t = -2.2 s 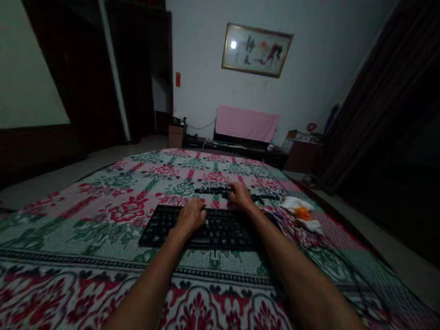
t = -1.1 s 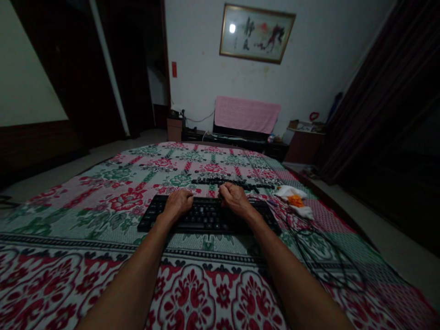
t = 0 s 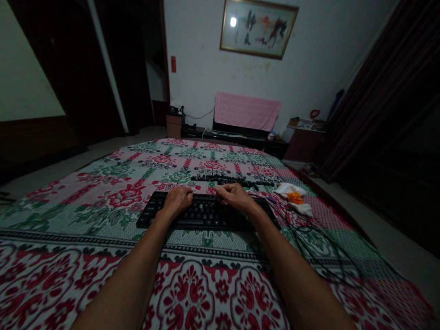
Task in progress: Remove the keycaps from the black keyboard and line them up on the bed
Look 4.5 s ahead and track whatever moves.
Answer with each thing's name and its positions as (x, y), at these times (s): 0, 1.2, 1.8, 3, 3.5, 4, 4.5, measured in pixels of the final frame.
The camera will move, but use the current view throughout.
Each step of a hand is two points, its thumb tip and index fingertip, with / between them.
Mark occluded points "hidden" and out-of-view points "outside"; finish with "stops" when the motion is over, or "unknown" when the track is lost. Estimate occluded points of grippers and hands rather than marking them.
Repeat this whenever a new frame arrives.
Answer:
left hand: (192, 194)/(193, 195) (200, 197)/(202, 199) stops
right hand: (216, 188)/(217, 199) (211, 193)/(212, 203) (218, 199)/(218, 200) (218, 201)/(217, 197) (214, 202)/(214, 201) (214, 197)/(212, 196) (216, 195)/(215, 195)

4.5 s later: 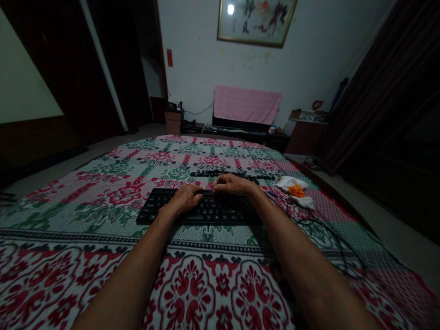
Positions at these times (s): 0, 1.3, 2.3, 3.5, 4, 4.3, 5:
small dark keycap prying tool: (218, 182) (216, 187) (217, 188) (217, 188) (216, 189) (218, 189) (211, 193)
left hand: (201, 195)/(205, 193) (202, 195)/(205, 196) (210, 222)/(204, 190) stops
right hand: (215, 190)/(215, 190) (214, 195)/(212, 193) (214, 195)/(211, 193) (213, 195)/(212, 194) (215, 197)/(212, 196) (215, 196)/(213, 194) (212, 199)/(210, 198)

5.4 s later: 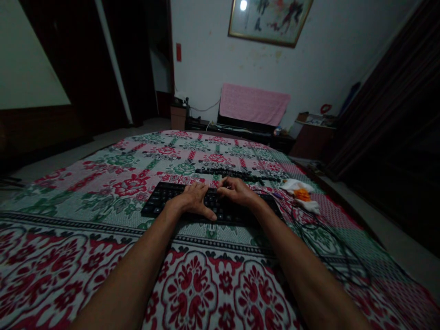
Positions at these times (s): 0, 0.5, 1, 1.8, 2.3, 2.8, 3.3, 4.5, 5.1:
small dark keycap prying tool: (225, 184) (236, 152) (233, 180) (242, 178) (247, 184) (245, 184) (243, 184) (239, 182) (244, 182)
black keycap: hidden hidden (219, 190) (212, 186) (219, 175) (219, 177) (219, 174) hidden hidden
left hand: (213, 220)/(209, 188) (214, 219)/(208, 187) (222, 202)/(225, 189) (211, 186)/(211, 188) (218, 179)/(220, 178) (218, 180)/(219, 179) (219, 177)/(219, 175) (195, 184)/(191, 186) (187, 186)/(179, 187)
right hand: (218, 189)/(219, 189) (228, 162)/(230, 164) (228, 180)/(228, 183) (236, 174)/(235, 175) (242, 182)/(239, 181) (240, 183)/(238, 182) (240, 184)/(238, 183) (235, 183)/(233, 180) (238, 180)/(237, 179)

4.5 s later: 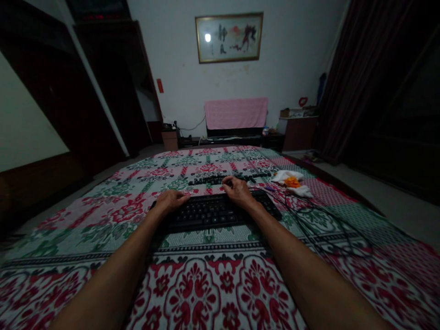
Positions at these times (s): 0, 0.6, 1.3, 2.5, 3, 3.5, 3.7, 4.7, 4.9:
small dark keycap prying tool: (228, 183) (232, 183) (228, 176) (212, 186) (211, 184) (206, 186) (204, 188) (200, 184) (200, 184)
left hand: (188, 196)/(186, 198) (181, 199)/(175, 202) (183, 195)/(176, 197) (193, 195)/(193, 191) (195, 192)/(196, 189) (208, 194)/(207, 199) (210, 193)/(206, 199) (206, 186)/(205, 190) (206, 187)/(206, 191)
right hand: (224, 185)/(222, 183) (226, 183)/(227, 182) (221, 176)/(223, 175) (211, 191)/(206, 192) (207, 186)/(206, 192) (207, 190)/(204, 185) (218, 188)/(215, 182) (222, 196)/(223, 194) (222, 196)/(223, 194)

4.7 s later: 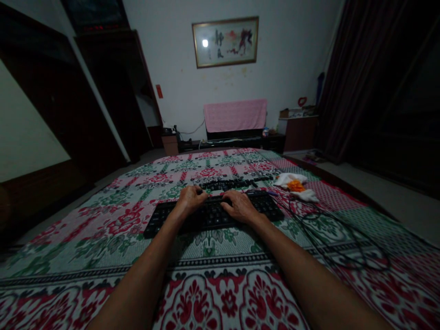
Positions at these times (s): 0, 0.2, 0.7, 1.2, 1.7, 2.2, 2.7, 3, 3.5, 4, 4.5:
small dark keycap prying tool: (199, 191) (199, 191) (204, 194) (199, 193) (192, 193) (200, 194) (207, 194) (199, 191) (203, 192) (194, 186) (200, 187)
left hand: (206, 193)/(204, 198) (206, 194)/(205, 198) (209, 196)/(208, 203) (206, 197)/(206, 201) (203, 197)/(199, 199) (206, 199)/(207, 202) (208, 196)/(208, 202) (206, 197)/(206, 201) (207, 195)/(207, 199) (206, 191)/(205, 192) (213, 189)/(211, 191)
right hand: (223, 203)/(223, 200) (223, 203)/(223, 200) (223, 203)/(223, 200) (223, 203)/(223, 200) (223, 203)/(223, 200) (223, 203)/(223, 201) (223, 203)/(223, 202) (223, 204)/(223, 202) (223, 203)/(223, 200) (217, 203)/(215, 194) (213, 200)/(214, 198)

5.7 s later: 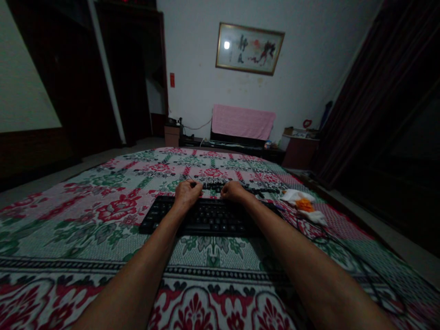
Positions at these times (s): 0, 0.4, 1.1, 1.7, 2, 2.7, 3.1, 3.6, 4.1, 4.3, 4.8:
small dark keycap prying tool: (192, 184) (193, 184) (195, 185) (187, 182) (185, 180) (186, 180) (187, 181) (186, 181) (196, 186) (199, 188) (207, 193)
black keycap: (222, 192) (229, 189) (222, 189) (222, 192) (221, 177) (210, 188) (211, 191) hidden hidden hidden hidden
left hand: (200, 185)/(201, 186) (201, 185)/(202, 186) (203, 185)/(203, 186) (196, 182)/(197, 184) (194, 180)/(195, 183) (194, 179)/(195, 182) (195, 180)/(196, 182) (194, 181)/(195, 183) (205, 196)/(204, 195) (205, 198)/(205, 199) (209, 198)/(210, 201)
right hand: (223, 197)/(221, 197) (231, 192)/(227, 191) (227, 196)/(223, 195) (226, 197)/(221, 197) (223, 179)/(221, 179) (214, 192)/(213, 190) (216, 191)/(214, 190) (221, 182)/(219, 183) (224, 202)/(222, 201) stops

